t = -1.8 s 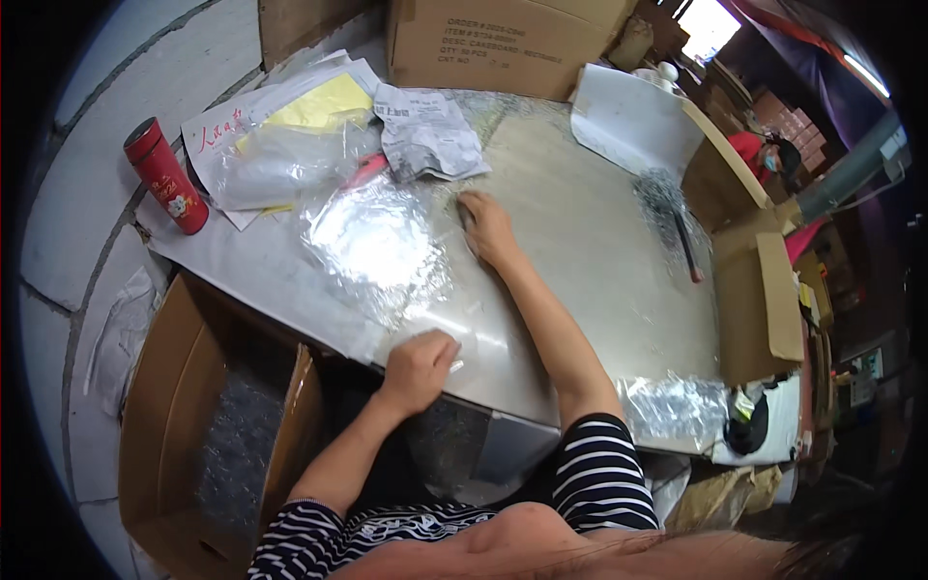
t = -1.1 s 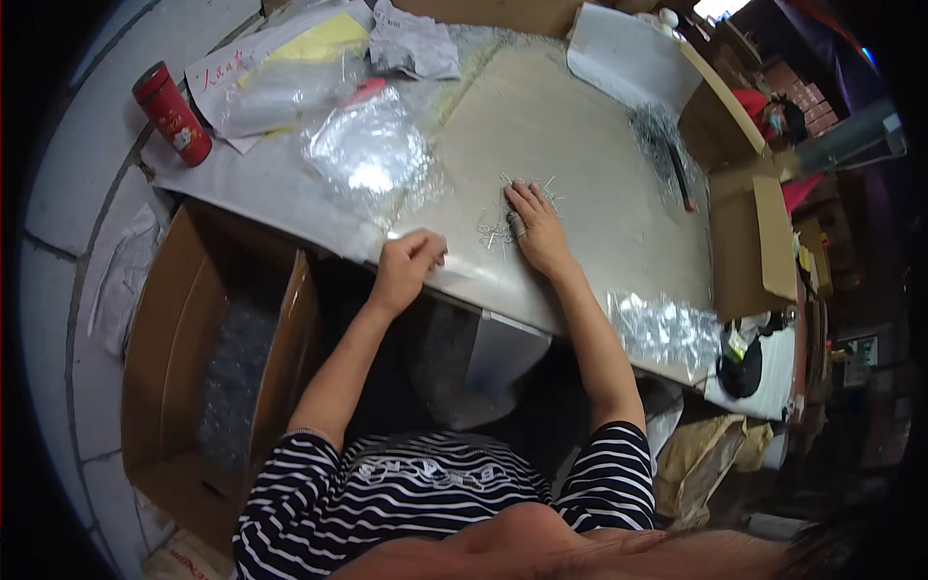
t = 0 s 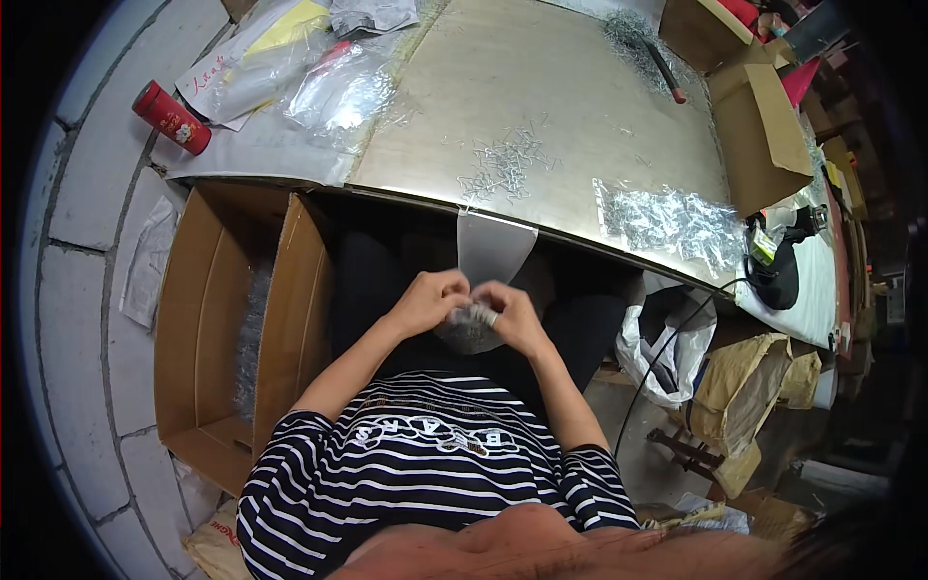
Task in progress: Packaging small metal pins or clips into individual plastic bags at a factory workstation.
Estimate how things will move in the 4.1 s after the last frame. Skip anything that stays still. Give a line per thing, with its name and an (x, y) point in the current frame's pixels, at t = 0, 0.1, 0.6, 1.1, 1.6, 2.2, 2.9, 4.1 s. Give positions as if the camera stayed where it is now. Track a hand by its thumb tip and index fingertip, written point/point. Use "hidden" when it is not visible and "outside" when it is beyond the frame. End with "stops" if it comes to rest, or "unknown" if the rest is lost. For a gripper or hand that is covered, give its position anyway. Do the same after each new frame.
magnetic wand with clinging pins: (657, 61) (657, 61) (657, 61) (657, 61) (657, 61) (657, 61) (657, 61) (613, 3)
small clear plastic bag: (467, 315) (450, 338) (464, 289) (462, 307) (477, 314) (470, 316) (601, 213) (605, 192)
batch of small metal pins: (503, 167) (503, 167) (501, 164) (489, 237) (480, 306) (468, 319) (596, 216) hidden
left hand: (464, 300)/(463, 301) (457, 324)/(450, 319) (467, 279)/(462, 268) (432, 259)/(460, 295) (476, 323)/(489, 301) (458, 293)/(480, 309) (493, 238)/(503, 197) (502, 205)/(503, 171)
right hand: (472, 308)/(471, 294) (476, 336)/(475, 330) (483, 192)/(473, 174) (528, 228)/(518, 203) (513, 294)/(502, 272) (507, 295)/(502, 279) (612, 211)/(620, 215) (609, 48)/(613, 56)

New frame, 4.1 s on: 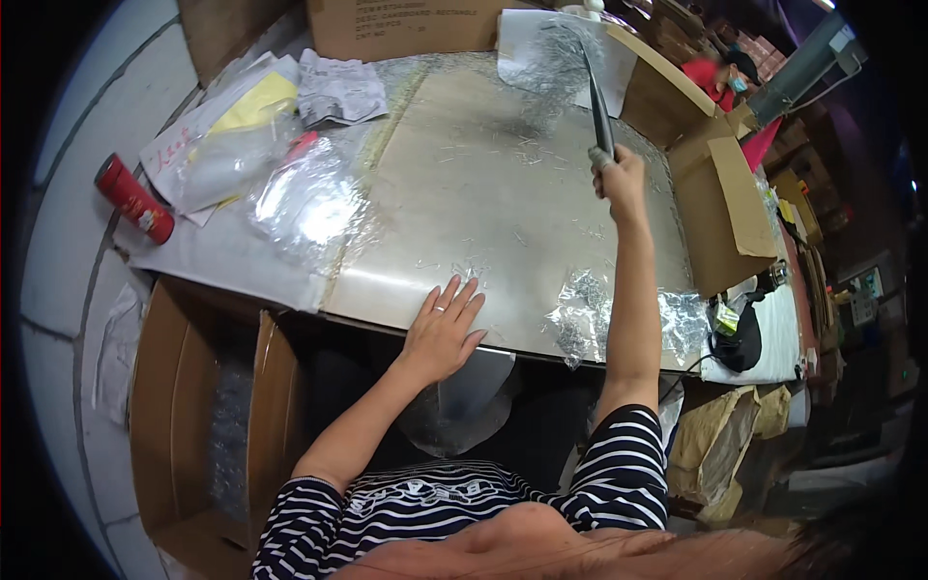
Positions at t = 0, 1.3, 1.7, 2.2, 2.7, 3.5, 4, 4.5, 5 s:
magnetic wand with clinging pins: (596, 104) (567, 141) stops
small clear plastic bag: hidden (364, 258) (378, 256) (385, 257) (369, 286) (422, 414) (443, 455) (444, 450) (447, 409)
batch of small metal pins: hidden (459, 196) (477, 245) stops
left hand: (481, 331)/(481, 295) (399, 322)/(387, 289) (371, 269)/(363, 252) (346, 230)/(345, 241) (368, 280)/(360, 301) (376, 377)/(385, 367) (446, 410)/(448, 412) (439, 432)/(438, 428) (446, 392)/(438, 381)
right hand: (588, 155)/(591, 163) (456, 201)/(457, 168) (480, 247)/(481, 216) (475, 293)/(472, 273) (404, 368)/(416, 310) (448, 392)/(446, 390) (469, 414)/(467, 401) (459, 437)/(458, 431) (481, 286)/(497, 263)

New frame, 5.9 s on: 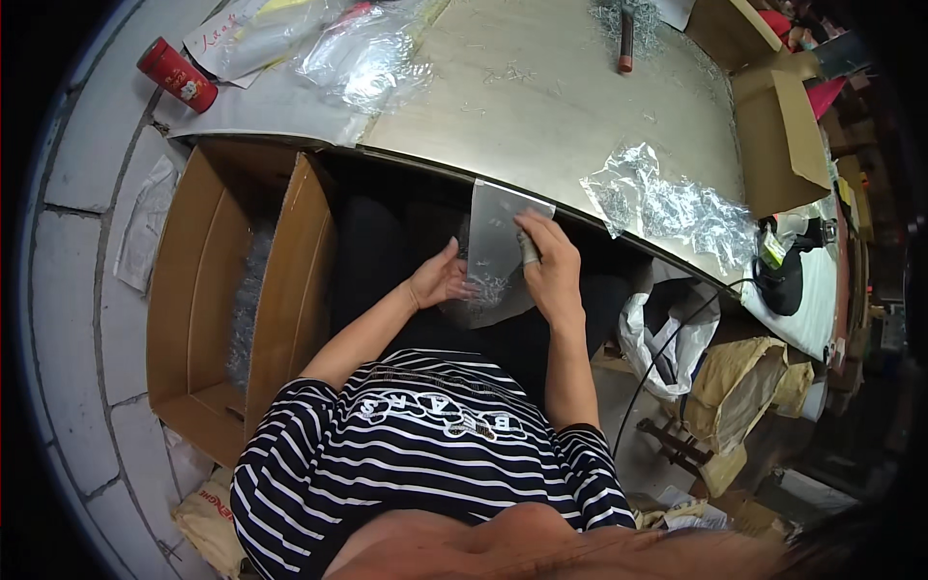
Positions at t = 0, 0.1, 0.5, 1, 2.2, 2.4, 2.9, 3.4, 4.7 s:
small clear plastic bag: (481, 291) (484, 282) (475, 295) (487, 263) (506, 226) (511, 219) (608, 197) (627, 180) (627, 180)
small clear plastic bag: hidden hidden hidden hidden (470, 268) (482, 269) (439, 256) (439, 173) (477, 237)
batch of small metal pins: (490, 275) (487, 277) (474, 296) (483, 258) (506, 225) (509, 220) (601, 202) hidden hidden
left hand: (452, 239)/(484, 270) (462, 253)/(487, 267) (477, 297)/(484, 286) (472, 259)/(486, 256) (480, 257)/(482, 258) (482, 259)/(479, 268) (428, 246)/(431, 260) (425, 155)/(429, 170) (470, 210)/(476, 209)
right hand: (530, 240)/(522, 217) (529, 257)/(520, 236) (493, 285)/(481, 268) (504, 248)/(506, 240) (533, 201)/(534, 201) (543, 195)/(542, 199) (625, 180)/(625, 179) (598, 134)/(604, 117) (495, 206)/(497, 186)

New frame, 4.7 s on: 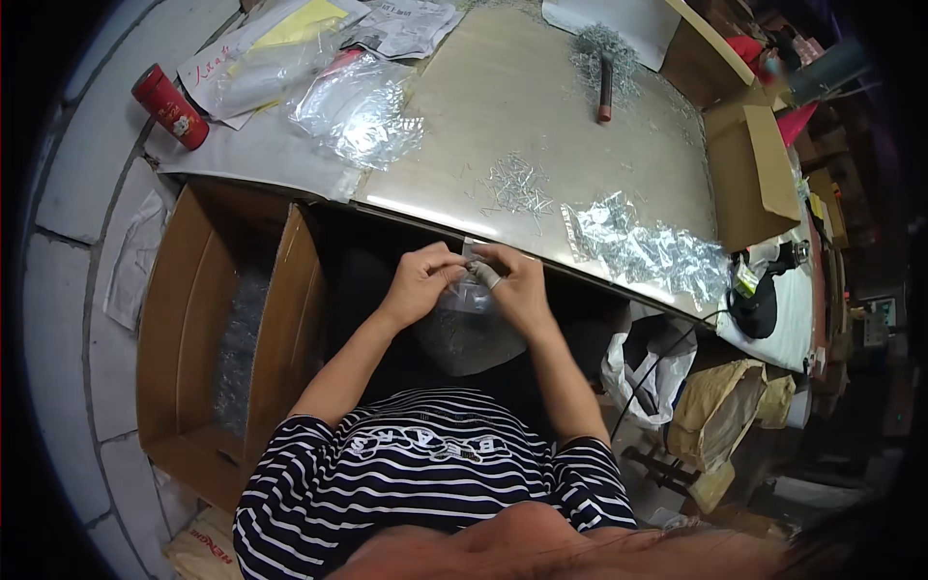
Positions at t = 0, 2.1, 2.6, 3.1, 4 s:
small clear plastic bag: (465, 291) (468, 344) (466, 344) (539, 276) (602, 246)
batch of small metal pins: (516, 186) (473, 346) (468, 348) (555, 280) (614, 252)
left hand: (459, 266)/(464, 264) (467, 350)/(474, 328) (461, 318)/(472, 333) (495, 267)/(497, 247) (580, 265)/(585, 209)
right hand: (482, 262)/(484, 241) (490, 333)/(479, 313) (493, 324)/(489, 308) (560, 266)/(562, 265) (631, 223)/(631, 224)

